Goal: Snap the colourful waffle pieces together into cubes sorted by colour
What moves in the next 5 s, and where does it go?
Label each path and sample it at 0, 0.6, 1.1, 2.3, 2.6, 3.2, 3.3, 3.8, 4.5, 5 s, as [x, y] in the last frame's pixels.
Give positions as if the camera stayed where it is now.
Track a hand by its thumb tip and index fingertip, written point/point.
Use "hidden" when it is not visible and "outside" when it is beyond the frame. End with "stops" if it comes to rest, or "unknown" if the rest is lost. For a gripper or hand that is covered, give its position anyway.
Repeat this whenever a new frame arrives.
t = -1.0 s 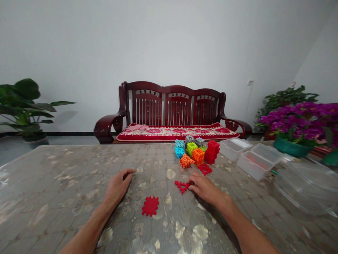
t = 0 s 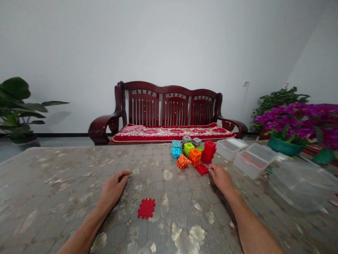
red triangular waffle piece: [202, 169] [178, 177] [182, 180] [182, 180] [182, 180] [199, 169] stops
red square waffle piece: [147, 208] [147, 208] [149, 205] [202, 168] [201, 170] [201, 170] [201, 170] [201, 170] hidden hidden
left hand: [127, 176]/[131, 174] [127, 176]/[131, 174] [127, 176]/[131, 174] [127, 176]/[131, 174] [126, 176]/[131, 173] [127, 176]/[131, 173] [127, 176]/[131, 173] [126, 176]/[131, 174] [134, 178]/[136, 171] [135, 188]/[134, 176]
right hand: [211, 170]/[209, 171] [172, 193]/[169, 185] [148, 214]/[148, 196] [199, 171]/[201, 165] [187, 184]/[185, 177] [205, 171]/[203, 169] [207, 170]/[205, 168] [209, 167]/[206, 165] [181, 185]/[178, 184] [183, 183]/[181, 182]

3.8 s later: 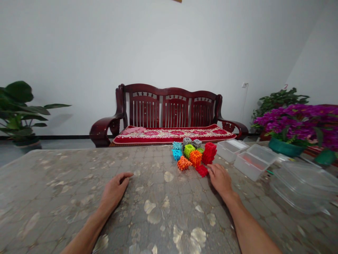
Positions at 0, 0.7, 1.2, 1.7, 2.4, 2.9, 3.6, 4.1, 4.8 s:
left hand: [128, 178]/[132, 175] [135, 180]/[137, 173] [136, 189]/[135, 178] [137, 199]/[135, 186] [137, 199]/[135, 186] [137, 200]/[135, 187] [137, 200]/[138, 188] [135, 202]/[138, 188] [136, 202]/[139, 191]
right hand: [210, 169]/[206, 167] [182, 187]/[179, 185] [184, 185]/[181, 184] [186, 184]/[182, 183] [186, 182]/[183, 183] [187, 183]/[184, 184] [188, 182]/[185, 184] [188, 185]/[183, 185] [188, 186]/[183, 185]

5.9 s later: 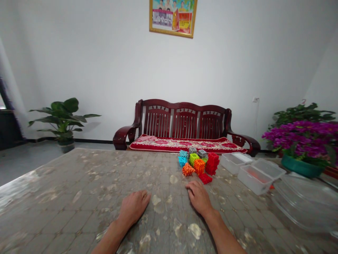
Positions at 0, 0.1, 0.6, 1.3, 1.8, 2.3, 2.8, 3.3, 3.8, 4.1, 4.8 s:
clear plastic tub: [306, 200] [306, 200] [306, 200] [306, 200] [306, 200] [307, 196] [198, 175] [162, 187] stops
clear plastic lid: [309, 190] [309, 190] [309, 190] [309, 190] [309, 190] [315, 189] [198, 170] [162, 182] stops
left hand: [148, 194]/[145, 205] [148, 193]/[145, 204] [143, 189]/[146, 193] [143, 189]/[144, 187] [142, 191]/[142, 183] [142, 192]/[144, 186] [142, 191]/[144, 185] [141, 189]/[147, 181] [141, 191]/[148, 181] stops
right hand: [191, 190]/[185, 189] [191, 190]/[185, 189] [191, 190]/[185, 189] [196, 187]/[189, 182] [256, 174]/[258, 162] [288, 179]/[284, 176] [206, 186]/[197, 179] [186, 192]/[175, 187] [190, 193]/[184, 178] [188, 194]/[181, 179] [187, 193]/[181, 179]

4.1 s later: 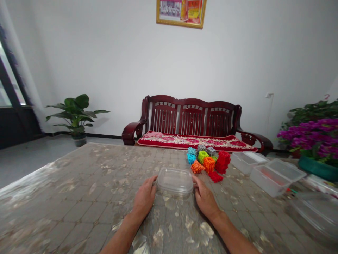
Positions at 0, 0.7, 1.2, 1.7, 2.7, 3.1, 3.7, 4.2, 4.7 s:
clear plastic tub: [175, 185] [175, 185] [175, 185] [175, 188] [177, 192] [179, 195] [180, 202] [171, 198] [163, 190]
clear plastic lid: [175, 179] [175, 180] [175, 180] [176, 182] [178, 187] [180, 190] [181, 197] [172, 194] [164, 183]
left hand: [153, 186]/[158, 177] [155, 186]/[158, 177] [155, 185]/[158, 178] [157, 180]/[157, 186] [163, 181]/[158, 184] [167, 189]/[167, 179] [178, 219]/[176, 182] [177, 218]/[177, 199] [167, 191]/[164, 190]
right hand: [198, 192]/[191, 176] [197, 191]/[190, 176] [197, 192]/[190, 176] [195, 189]/[191, 176] [194, 185]/[191, 174] [194, 184]/[191, 174] [190, 183]/[187, 173] [172, 180]/[167, 173] [174, 191]/[170, 187]

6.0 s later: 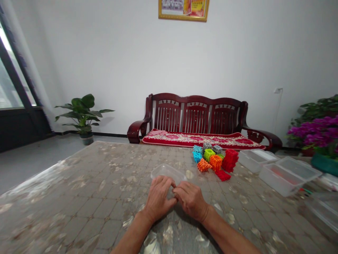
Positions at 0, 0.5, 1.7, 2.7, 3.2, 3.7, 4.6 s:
clear plastic tub: [169, 181] [170, 182] [171, 182] [174, 179] [173, 180] [174, 178] [180, 180]
clear plastic lid: [169, 176] [171, 177] [210, 184] [243, 201] [259, 193] stops
left hand: [173, 195]/[175, 190] [171, 192]/[174, 184] [166, 185]/[166, 184] [165, 180]/[164, 171] [165, 180]/[164, 171] [167, 182]/[165, 173] [173, 186]/[169, 165]
right hand: [177, 192]/[173, 194] [178, 189]/[173, 189] [228, 202]/[221, 199] [238, 213]/[229, 195] [252, 198]/[248, 189] [213, 186]/[208, 178] [197, 172]/[192, 170]

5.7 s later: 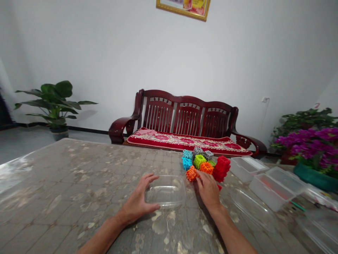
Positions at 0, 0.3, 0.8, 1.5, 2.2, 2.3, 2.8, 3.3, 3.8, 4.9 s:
orange triangular waffle piece: [192, 171] [192, 172] [179, 177] [158, 195] [165, 192] stops
orange triangular waffle piece: hidden hidden [191, 172] [191, 172] [191, 173] [191, 172] [189, 172] [166, 190] stops
left hand: [156, 204]/[158, 178] [156, 206]/[158, 178] [158, 208]/[159, 178] [161, 210]/[160, 178] stops
right hand: [199, 178]/[195, 171] [200, 177]/[196, 173] [188, 178]/[184, 176] [164, 198]/[160, 205] [193, 173]/[189, 170] [193, 174]/[191, 171] [189, 175]/[186, 167] [171, 195]/[164, 191] [169, 197]/[161, 196] [175, 192]/[164, 195]

